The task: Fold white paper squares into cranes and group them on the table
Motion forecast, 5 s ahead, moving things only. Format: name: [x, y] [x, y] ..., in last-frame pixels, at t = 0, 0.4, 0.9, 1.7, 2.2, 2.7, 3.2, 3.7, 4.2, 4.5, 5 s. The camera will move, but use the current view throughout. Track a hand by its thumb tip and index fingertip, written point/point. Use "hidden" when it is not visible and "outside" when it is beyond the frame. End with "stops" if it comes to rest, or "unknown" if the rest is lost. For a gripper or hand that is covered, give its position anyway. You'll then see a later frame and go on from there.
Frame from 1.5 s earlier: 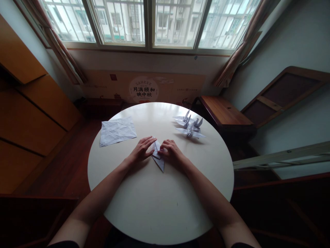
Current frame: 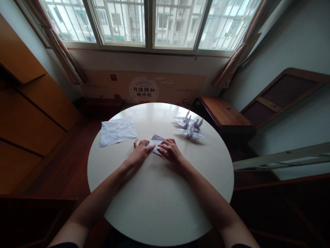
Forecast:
partly folded white paper crane: [156, 145] [155, 149] [155, 147] [154, 146] [155, 147] [155, 152] [158, 152] [161, 143] [156, 142] stops
left hand: [150, 149]/[155, 146] [154, 152]/[153, 148] [150, 150]/[154, 145] [151, 160]/[154, 146] [149, 150]/[152, 143] [151, 147]/[154, 144] [153, 148]/[153, 137] [157, 152]/[163, 149] [146, 145]/[151, 144] [150, 148]/[154, 147] [148, 147]/[152, 145]
right hand: [158, 150]/[157, 147] [159, 149]/[158, 147] [161, 154]/[157, 148] [160, 150]/[159, 150] [162, 146]/[161, 148] [160, 149]/[159, 144] [163, 148]/[163, 150] [169, 142]/[168, 135] [160, 150]/[162, 146] [159, 153]/[159, 151] [160, 149]/[159, 151]

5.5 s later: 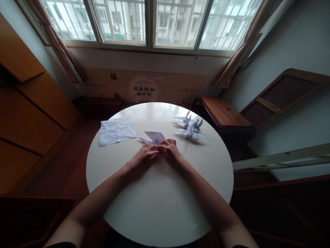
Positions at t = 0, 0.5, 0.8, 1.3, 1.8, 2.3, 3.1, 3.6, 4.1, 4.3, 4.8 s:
partly folded white paper crane: [154, 140] [155, 140] [156, 143] [154, 141] [156, 145] [156, 147] [156, 151] [156, 147] stops
left hand: [157, 155]/[161, 154] [158, 156]/[160, 147] [157, 155]/[159, 156] [155, 150]/[156, 142] [157, 155]/[156, 149] [157, 157]/[159, 145] [158, 161]/[160, 149] [148, 153]/[156, 149] [154, 156]/[156, 152] [154, 157]/[156, 154] [154, 151]/[155, 150]
right hand: [159, 150]/[157, 150] [162, 144]/[163, 146] [165, 142]/[162, 137] [160, 147]/[157, 140] [164, 145]/[160, 136] [165, 142]/[161, 136] [159, 149]/[158, 152] [159, 152]/[155, 150] [156, 156]/[155, 153] [157, 156]/[156, 154] [158, 151]/[157, 150]

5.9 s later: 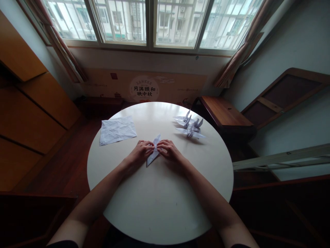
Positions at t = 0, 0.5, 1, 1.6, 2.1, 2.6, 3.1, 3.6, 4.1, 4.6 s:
partly folded white paper crane: [154, 151] [156, 147] [156, 149] [155, 148] [156, 147] [157, 144] [156, 145] [156, 145] [154, 147] [155, 148]
left hand: [154, 151]/[156, 150] [153, 152]/[157, 147] [154, 152]/[156, 153] [153, 150]/[155, 152] [153, 152]/[156, 153] [154, 152]/[157, 150] [155, 153]/[157, 150] [153, 150]/[156, 150] [150, 145]/[151, 145] [152, 149]/[154, 150]

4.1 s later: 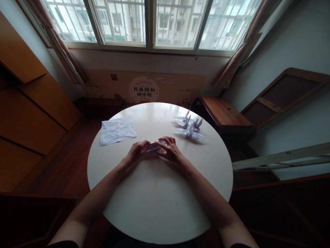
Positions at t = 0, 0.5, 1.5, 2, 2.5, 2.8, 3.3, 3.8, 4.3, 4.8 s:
left hand: [149, 145]/[151, 146] [151, 149]/[154, 150] [149, 147]/[147, 143] [154, 153]/[154, 153] [153, 149]/[155, 148] [154, 151]/[156, 152] [153, 151]/[156, 149] [151, 151]/[156, 146] [155, 154]/[156, 151] [155, 150]/[156, 150]
right hand: [157, 153]/[154, 143] [158, 149]/[157, 148] [156, 153]/[152, 150] [158, 151]/[156, 149] [157, 150]/[156, 149] [159, 149]/[157, 149] [158, 148]/[156, 146] [158, 152]/[154, 151] [157, 154]/[154, 153] [158, 151]/[155, 149]

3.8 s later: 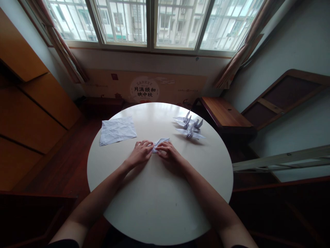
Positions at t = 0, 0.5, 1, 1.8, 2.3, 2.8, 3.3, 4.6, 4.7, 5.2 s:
left hand: [152, 151]/[156, 146] [155, 154]/[156, 151] [155, 151]/[156, 150] [156, 153]/[157, 152] [156, 153]/[158, 145] [155, 151]/[157, 152] [154, 146]/[156, 143] stops
right hand: [158, 152]/[155, 151] [157, 154]/[155, 153] [158, 151]/[156, 149] [158, 154]/[154, 151] [157, 154]/[155, 152] [158, 152]/[155, 150] [160, 144]/[160, 140] [157, 146]/[155, 145] [158, 144]/[156, 144] [156, 146]/[159, 142]

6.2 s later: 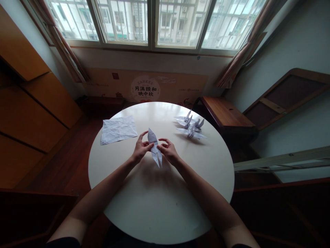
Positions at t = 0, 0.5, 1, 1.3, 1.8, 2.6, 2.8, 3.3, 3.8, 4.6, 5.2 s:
partly folded white paper crane: [155, 147] [156, 146] [157, 145] [156, 147] [154, 149] [158, 150] [158, 150] [156, 148] [157, 148] [159, 153] [158, 140]
left hand: [155, 144]/[147, 132] [155, 144]/[148, 135] [155, 145]/[153, 142] [153, 142]/[153, 145] [156, 146]/[155, 140] [156, 146]/[153, 146] [156, 146]/[154, 146] [155, 145]/[155, 143] [155, 145]/[152, 139] [157, 151]/[158, 143] [156, 145]/[151, 144]

